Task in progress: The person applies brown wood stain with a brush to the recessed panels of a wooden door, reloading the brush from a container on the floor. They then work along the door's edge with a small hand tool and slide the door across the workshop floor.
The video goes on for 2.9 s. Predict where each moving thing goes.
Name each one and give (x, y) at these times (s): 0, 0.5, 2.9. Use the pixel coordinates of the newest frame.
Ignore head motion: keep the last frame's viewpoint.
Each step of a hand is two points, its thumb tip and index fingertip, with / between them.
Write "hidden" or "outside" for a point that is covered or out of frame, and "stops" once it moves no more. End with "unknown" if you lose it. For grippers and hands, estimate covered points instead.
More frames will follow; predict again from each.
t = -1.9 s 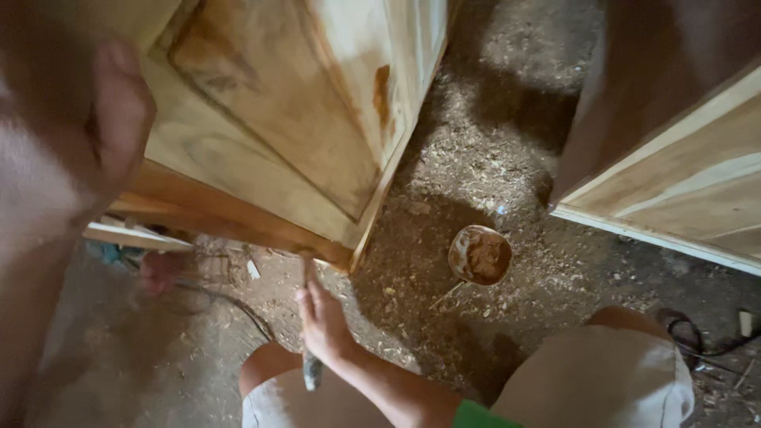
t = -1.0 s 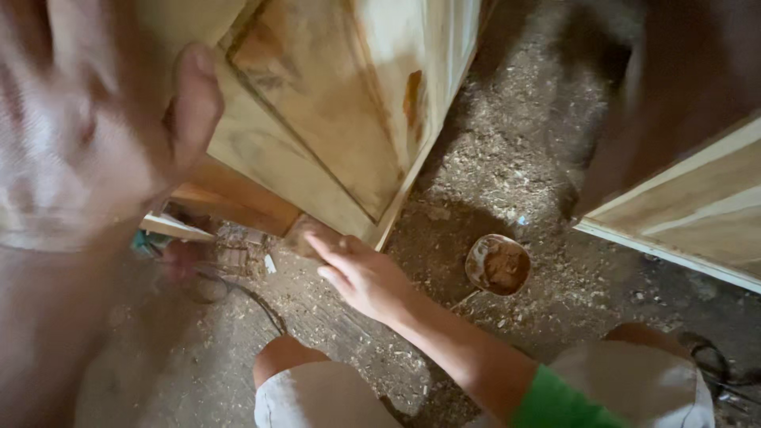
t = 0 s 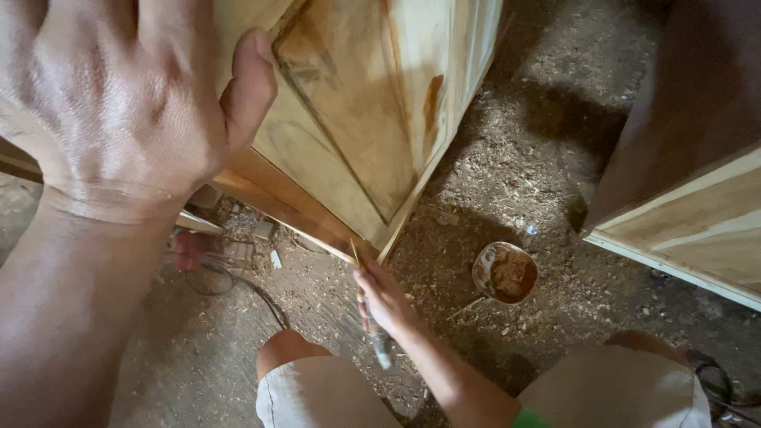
putty knife with a worn handle: (370, 307) (351, 313) hidden
left hand: (195, 74)/(155, 1) (204, 80)/(163, 3) (210, 170)/(73, 145)
right hand: (356, 274)/(355, 249) (341, 278)/(347, 247) (465, 258)/(459, 270)

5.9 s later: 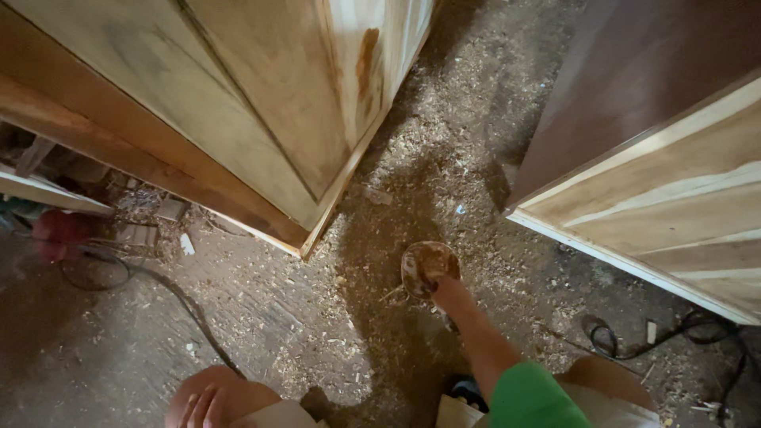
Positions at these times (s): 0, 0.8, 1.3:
putty knife with a worn handle: (442, 297) (446, 277) (453, 284)
right hand: (426, 284)/(430, 278) (432, 262)/(437, 261) (436, 270)/(435, 280)

